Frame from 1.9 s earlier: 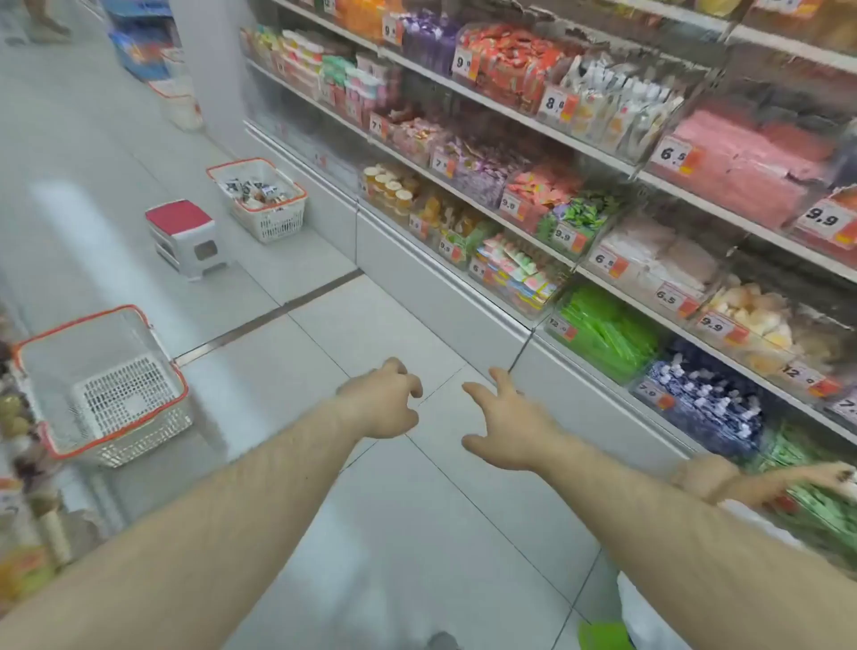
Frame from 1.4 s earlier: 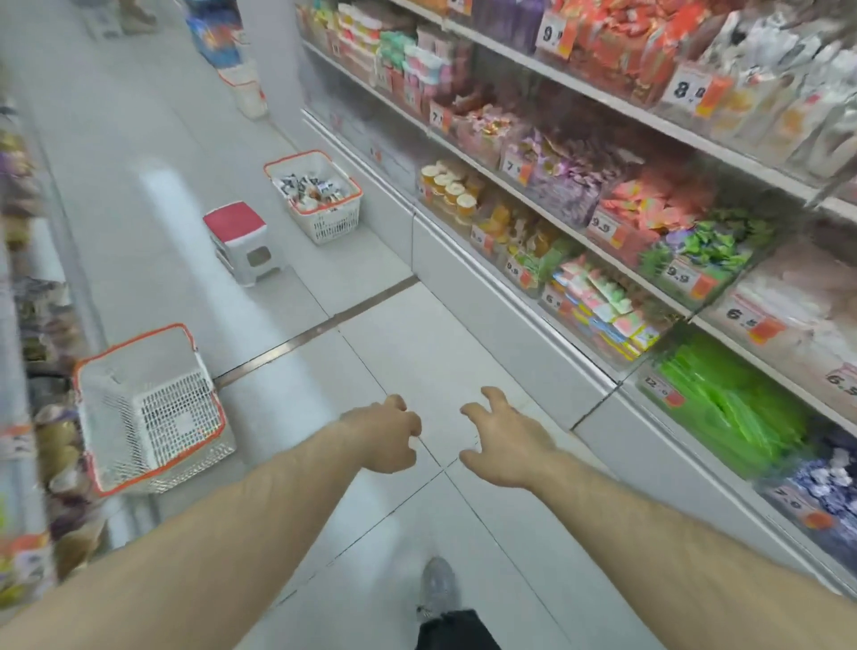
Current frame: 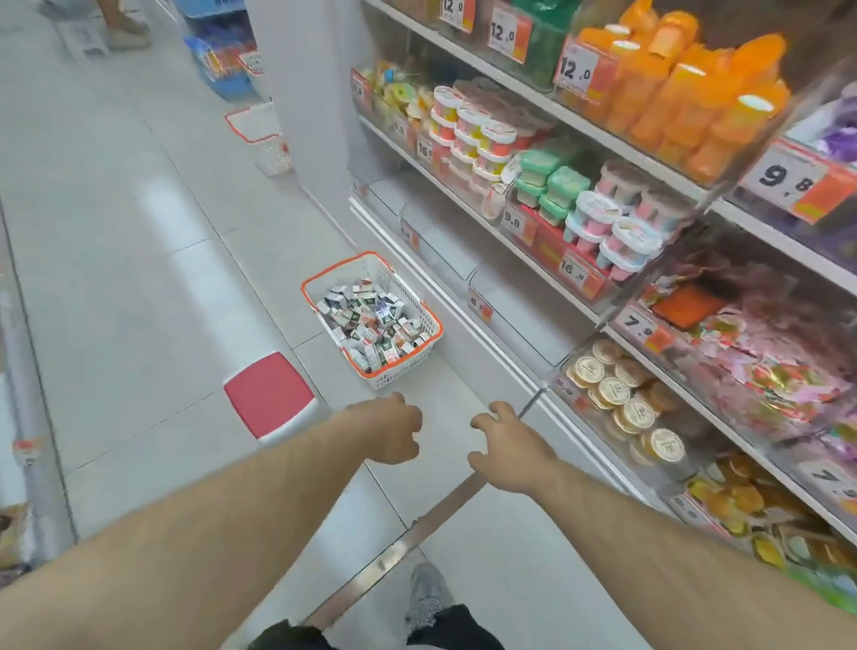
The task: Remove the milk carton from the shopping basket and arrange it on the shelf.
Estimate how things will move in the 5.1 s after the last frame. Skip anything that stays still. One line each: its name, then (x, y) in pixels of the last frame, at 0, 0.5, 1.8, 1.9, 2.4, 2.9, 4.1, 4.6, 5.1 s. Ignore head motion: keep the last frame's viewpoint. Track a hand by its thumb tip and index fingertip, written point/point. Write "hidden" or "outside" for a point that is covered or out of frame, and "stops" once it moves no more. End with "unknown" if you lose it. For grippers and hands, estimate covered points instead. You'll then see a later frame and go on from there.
clear plastic shelf bin: (388, 190) (388, 190) (388, 190) (388, 190) (388, 190) (388, 190) (418, 181) (418, 192) (412, 190)
left hand: (413, 439)/(419, 419) (320, 310)/(335, 310) (341, 266)/(350, 269) (344, 272)/(354, 275) (373, 298)/(380, 300) (372, 268)/(380, 269) (372, 197)/(376, 201) (367, 196)/(364, 209) (373, 214)/(366, 206)
right hand: (475, 451)/(474, 422) (372, 329)/(388, 312) (357, 288)/(372, 277) (359, 292)/(374, 282) (380, 310)/(393, 299) (374, 286)/(384, 272) (382, 197)/(382, 206) (370, 206)/(369, 213) (377, 218)/(382, 207)

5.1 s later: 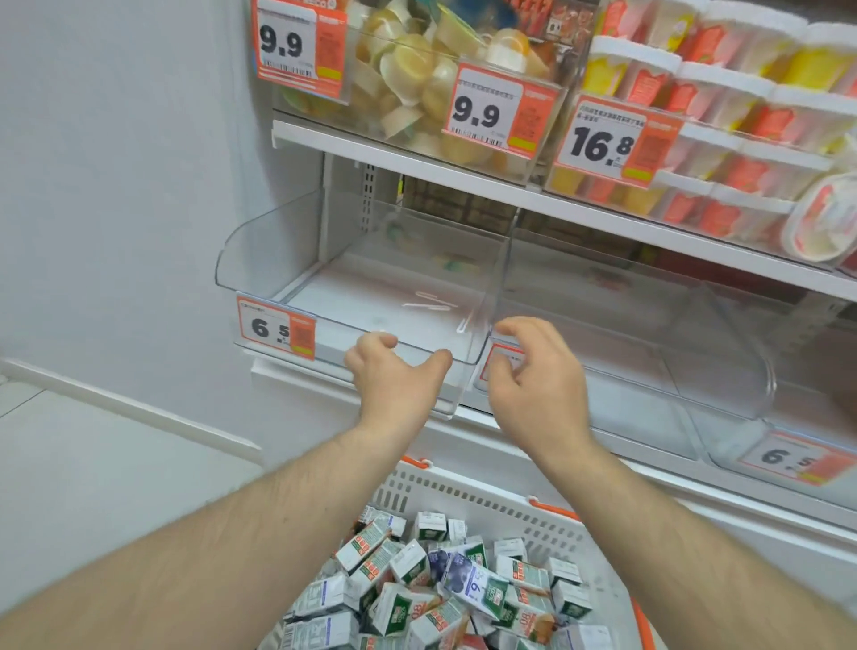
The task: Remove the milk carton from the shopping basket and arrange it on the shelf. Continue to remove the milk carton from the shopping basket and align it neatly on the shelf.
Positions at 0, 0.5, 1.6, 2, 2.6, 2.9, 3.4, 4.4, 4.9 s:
clear plastic shelf bin: (368, 288) (387, 305) stops
clear plastic shelf bin: (623, 355) (621, 349) (621, 366) (613, 365) (621, 367) (627, 369) (643, 377) stops
clear plastic shelf bin: (797, 415) (797, 415) (797, 415) (845, 412) (852, 415) outside outside (827, 432) (827, 432)
purple grape drink carton: (473, 584) (473, 584) (473, 584) hidden hidden hidden hidden hidden (592, 635)
left hand: (440, 350)/(394, 338) (504, 407)/(497, 355) (665, 465)/(660, 390) (798, 458)/(756, 409) (780, 460)/(776, 424) (779, 477)/(773, 424) (774, 492)/(775, 422) (492, 575)/(483, 543) (516, 625)/(496, 563)
right hand: (500, 353)/(493, 320) (614, 379)/(616, 380) (777, 427)/(766, 390) outside outside outside outside (576, 646)/(568, 623) (601, 624)/(593, 601)

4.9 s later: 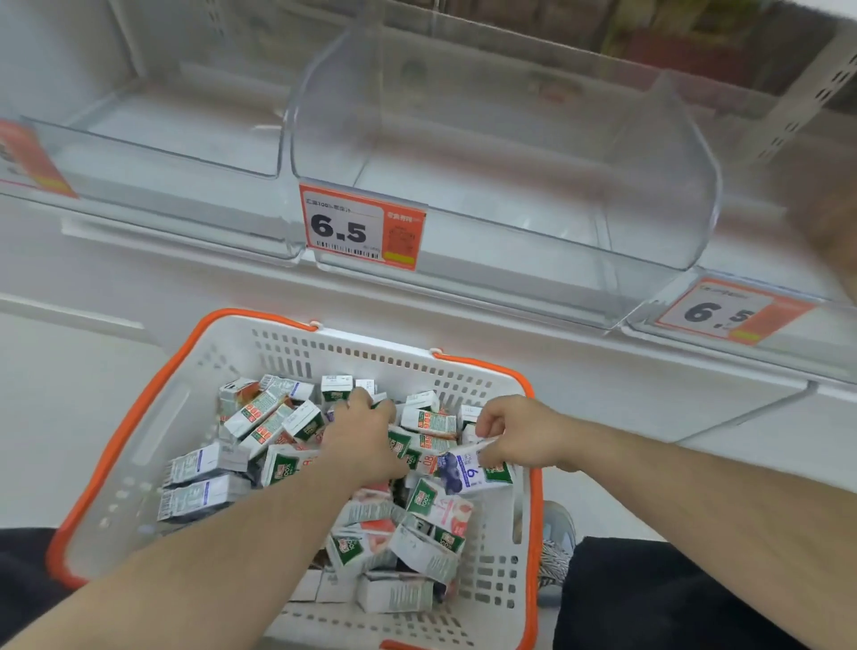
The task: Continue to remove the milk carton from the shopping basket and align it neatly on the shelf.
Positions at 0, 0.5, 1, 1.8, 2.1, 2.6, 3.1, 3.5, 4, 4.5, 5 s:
purple grape drink carton: (477, 469) (511, 380) (473, 364) (570, 336) (605, 324) outside (729, 278) (709, 282) stops
purple grape drink carton: hidden (377, 353) (357, 329) (400, 389) (521, 348) (626, 308) (643, 343) (647, 340) (628, 349) (615, 341) (696, 276)
left hand: (405, 467)/(392, 415) (373, 315)/(402, 352) (328, 285)/(382, 321) (418, 342)/(431, 345) (569, 371)/(563, 319) (669, 281)/(668, 220) (653, 301)/(679, 236) (665, 298)/(679, 241) (662, 253)/(655, 231) (602, 226)/(611, 235) (672, 315)/(698, 261)
right hand: (480, 460)/(477, 440) (505, 353)/(488, 348) (462, 303)/(458, 320) (511, 343)/(567, 202) (553, 309)/(604, 210) outside (715, 249)/(709, 269) (714, 232)/(716, 262) (726, 222)/(693, 230) (626, 321)/(640, 268) (728, 245)/(731, 229)

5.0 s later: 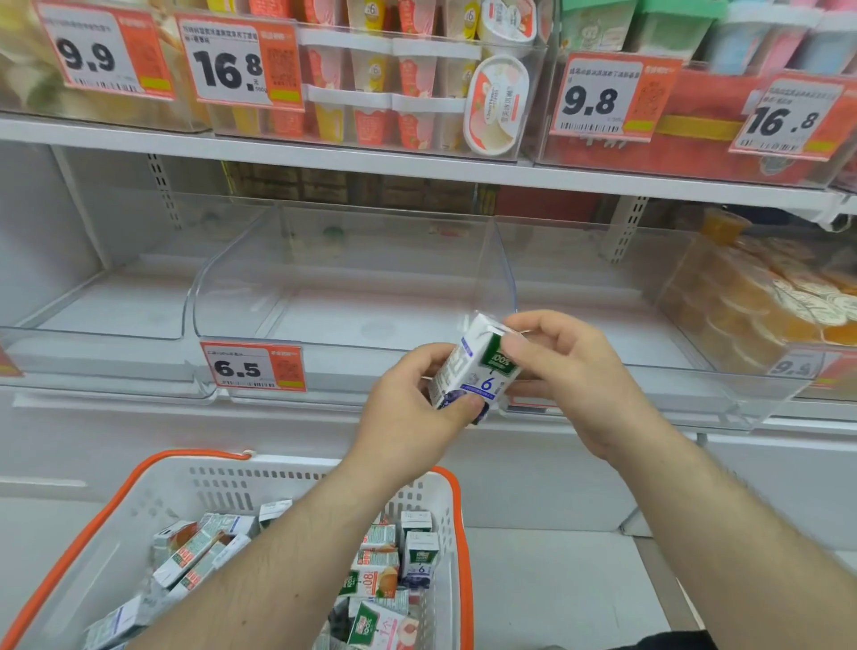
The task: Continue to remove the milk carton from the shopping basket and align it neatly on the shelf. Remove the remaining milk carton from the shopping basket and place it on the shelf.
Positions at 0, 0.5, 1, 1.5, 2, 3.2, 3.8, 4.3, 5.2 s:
purple grape drink carton: (475, 367) (606, 334) (579, 365) stops
pink peach drink carton: (383, 627) (383, 627) (383, 627) (383, 627) (383, 627) (346, 552) (233, 400) (31, 276) outside
orange drink carton: hidden hidden hidden hidden hidden (241, 518) (78, 487) outside outside
left hand: (481, 397)/(477, 356) (514, 405)/(529, 334) (498, 404)/(525, 334) (492, 408)/(512, 347) (318, 513)/(327, 482) (271, 494)/(278, 465) (200, 433)/(219, 399) (36, 311)/(39, 293) outside
right hand: (489, 343)/(494, 330) (605, 317)/(613, 295) (590, 351)/(594, 365) (586, 335)/(577, 336) (384, 521)/(382, 521) (337, 576)/(344, 532) (222, 420)/(238, 375) (65, 291)/(44, 264) outside

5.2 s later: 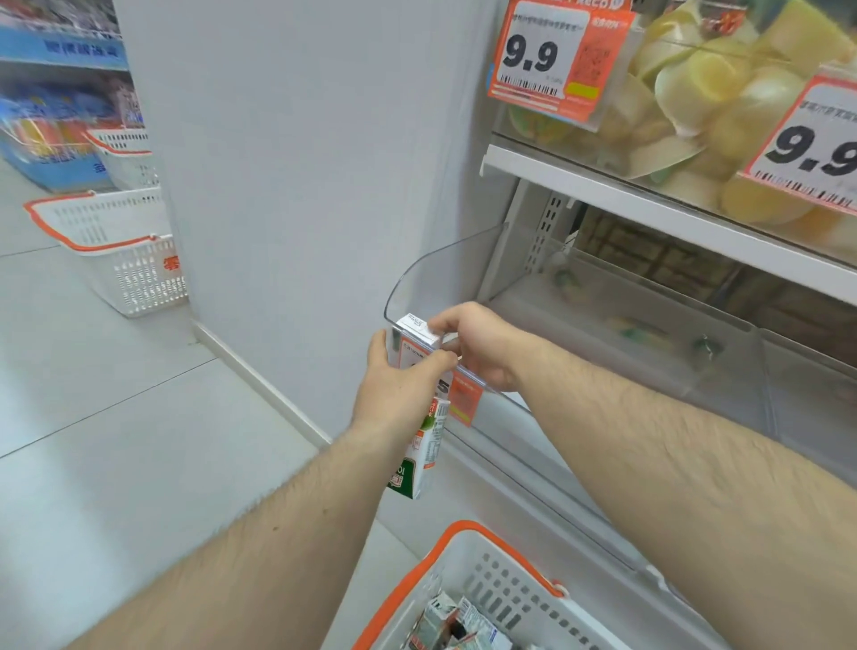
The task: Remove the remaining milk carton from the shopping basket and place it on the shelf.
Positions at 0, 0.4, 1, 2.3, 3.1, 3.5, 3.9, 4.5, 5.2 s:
orange drink carton: (419, 449) (415, 444) (527, 461) outside (756, 560) stops
left hand: (454, 354)/(408, 335) (440, 336)/(358, 332) (523, 374)/(518, 390) (743, 570)/(820, 494) (700, 565)/(783, 514) (709, 571)/(778, 514) outside/(753, 642) outside outside
right hand: (428, 334)/(421, 350) (424, 321)/(421, 357) (655, 404)/(640, 430) outside (763, 543)/(754, 555) (765, 543)/(751, 563) outside outside outside

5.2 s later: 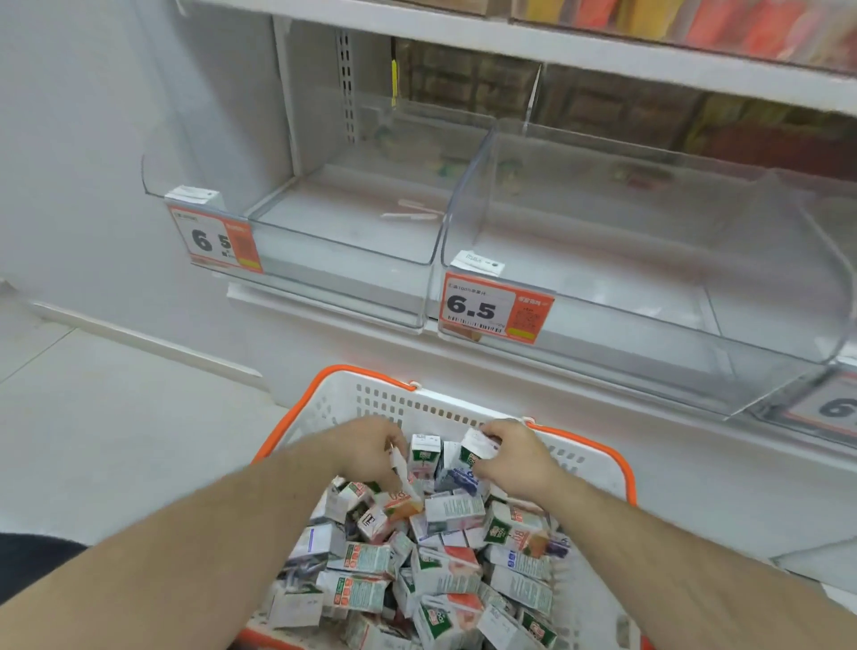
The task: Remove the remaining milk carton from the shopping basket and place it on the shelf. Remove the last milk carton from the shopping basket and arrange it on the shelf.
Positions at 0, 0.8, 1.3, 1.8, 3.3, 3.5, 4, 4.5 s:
purple grape drink carton: (470, 460) (500, 339) (594, 336) outside outside stops
orange drink carton: (400, 485) (368, 337) (512, 347) (788, 354) (833, 441) (801, 430) (745, 368) (654, 254)
left hand: (399, 485)/(406, 453) (399, 260)/(402, 286) (562, 370)/(558, 321) (814, 360)/(803, 329) (811, 337)/(825, 332) (754, 312)/(776, 331) (716, 387)/(687, 342) (547, 308)/(537, 248)
right hand: (480, 467)/(471, 444) (516, 360)/(505, 311) (589, 354)/(568, 297) outside outside (835, 377)/(834, 340) (725, 379)/(731, 353) (664, 216)/(657, 234)

